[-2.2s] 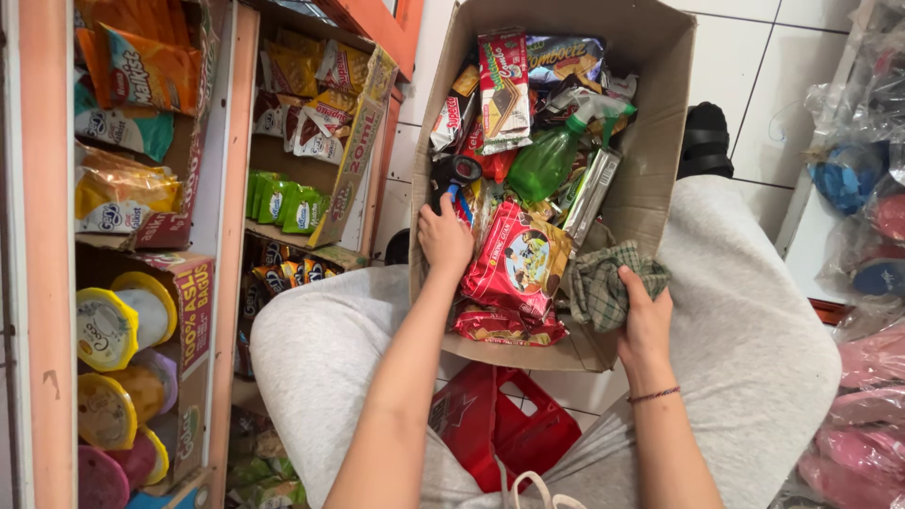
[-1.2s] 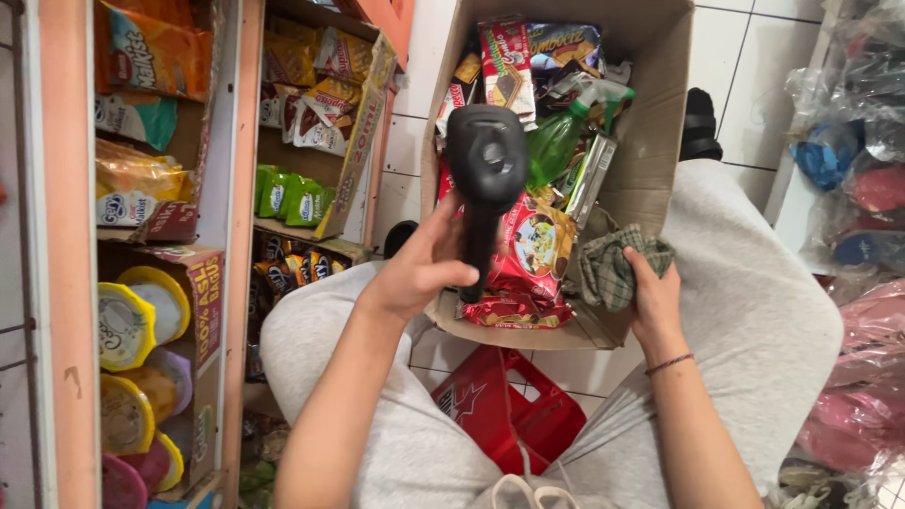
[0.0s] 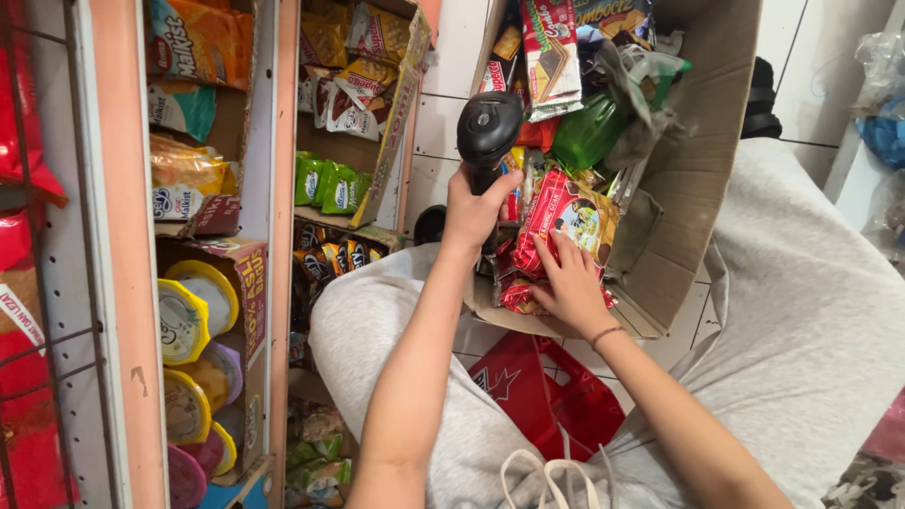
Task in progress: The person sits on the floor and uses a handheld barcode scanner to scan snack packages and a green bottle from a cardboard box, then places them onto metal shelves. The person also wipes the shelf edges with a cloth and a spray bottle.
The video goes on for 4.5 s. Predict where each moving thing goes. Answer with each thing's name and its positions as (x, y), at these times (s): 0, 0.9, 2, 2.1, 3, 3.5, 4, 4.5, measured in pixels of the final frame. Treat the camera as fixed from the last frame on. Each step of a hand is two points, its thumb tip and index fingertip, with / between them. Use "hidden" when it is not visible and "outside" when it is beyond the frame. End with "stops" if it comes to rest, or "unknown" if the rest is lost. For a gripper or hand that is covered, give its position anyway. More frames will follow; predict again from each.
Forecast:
black handheld barcode scanner: (486, 146) (485, 160) (480, 170) (482, 168) (482, 168) (477, 160) (484, 166) (496, 169)
green checked cloth: (643, 113) (670, 113) stops
red Khong Guan biscuit bag: (568, 223) (573, 206) (561, 16) outside stops
second red biscuit bag: (526, 294) (526, 294) (526, 294) (526, 294) (514, 262) (536, 221) (570, 160) (539, 144)
left hand: (518, 175)/(507, 171) (510, 192)/(504, 186) (504, 192)/(498, 187) (504, 191)/(500, 188) (502, 189)/(491, 182) (500, 182)/(489, 177) (503, 184)/(501, 170) (518, 203)/(506, 176)
right hand: (533, 291)/(539, 236) (607, 218)/(600, 215) (632, 54)/(650, 55) (607, 99)/(626, 83) (547, 240)/(551, 253) (560, 212)/(573, 188) (563, 156)/(598, 129) (559, 151)/(556, 132)

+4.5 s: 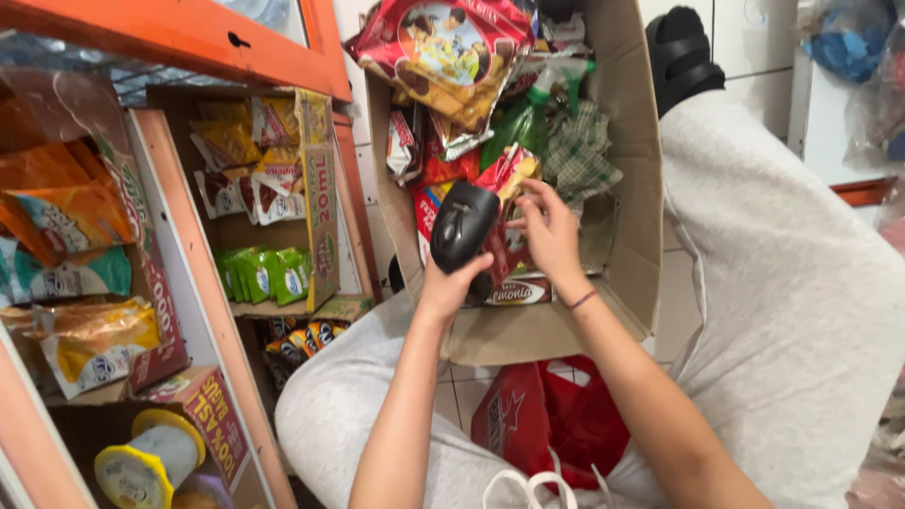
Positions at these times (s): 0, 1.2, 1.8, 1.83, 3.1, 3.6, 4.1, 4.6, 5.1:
black handheld barcode scanner: (464, 230) (487, 273) (500, 261) (501, 261) outside outside outside outside outside
second red biscuit bag: (506, 198) (541, 248) stops
left hand: (490, 262)/(475, 235) (508, 302)/(482, 262) (519, 288)/(498, 253) (520, 287)/(499, 252) outside outside outside outside outside
right hand: (525, 202)/(521, 184) (575, 80)/(560, 54) (575, 74)/(576, 81) (577, 75)/(578, 82) outside outside outside outside outside

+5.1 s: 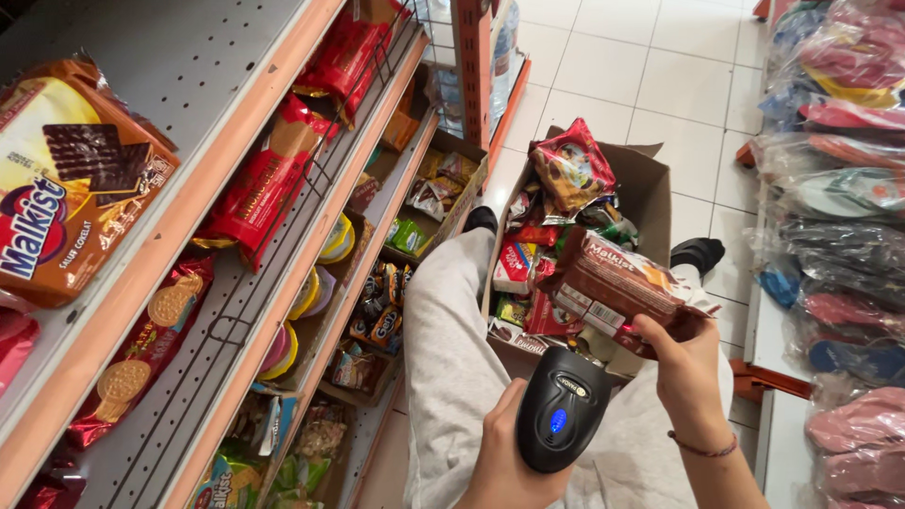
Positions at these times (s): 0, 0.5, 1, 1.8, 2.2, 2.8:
black handheld barcode scanner: (561, 410) (484, 338) (506, 343) (396, 345) (381, 399) (316, 387)
brown and white Gery Malkist pack: (622, 293) (594, 301) (595, 324) (497, 337) (452, 238) (272, 235)
left hand: (569, 439)/(564, 407) (517, 364)/(506, 323) (536, 376)/(513, 319) (433, 375)/(384, 300) (409, 426)/(365, 319) (326, 386)/(273, 343)
right hand: (641, 318)/(645, 290) (625, 332)/(617, 316) (621, 374)/(604, 381) (513, 339)/(495, 267) (471, 273)/(458, 230) (328, 257)/(301, 194)

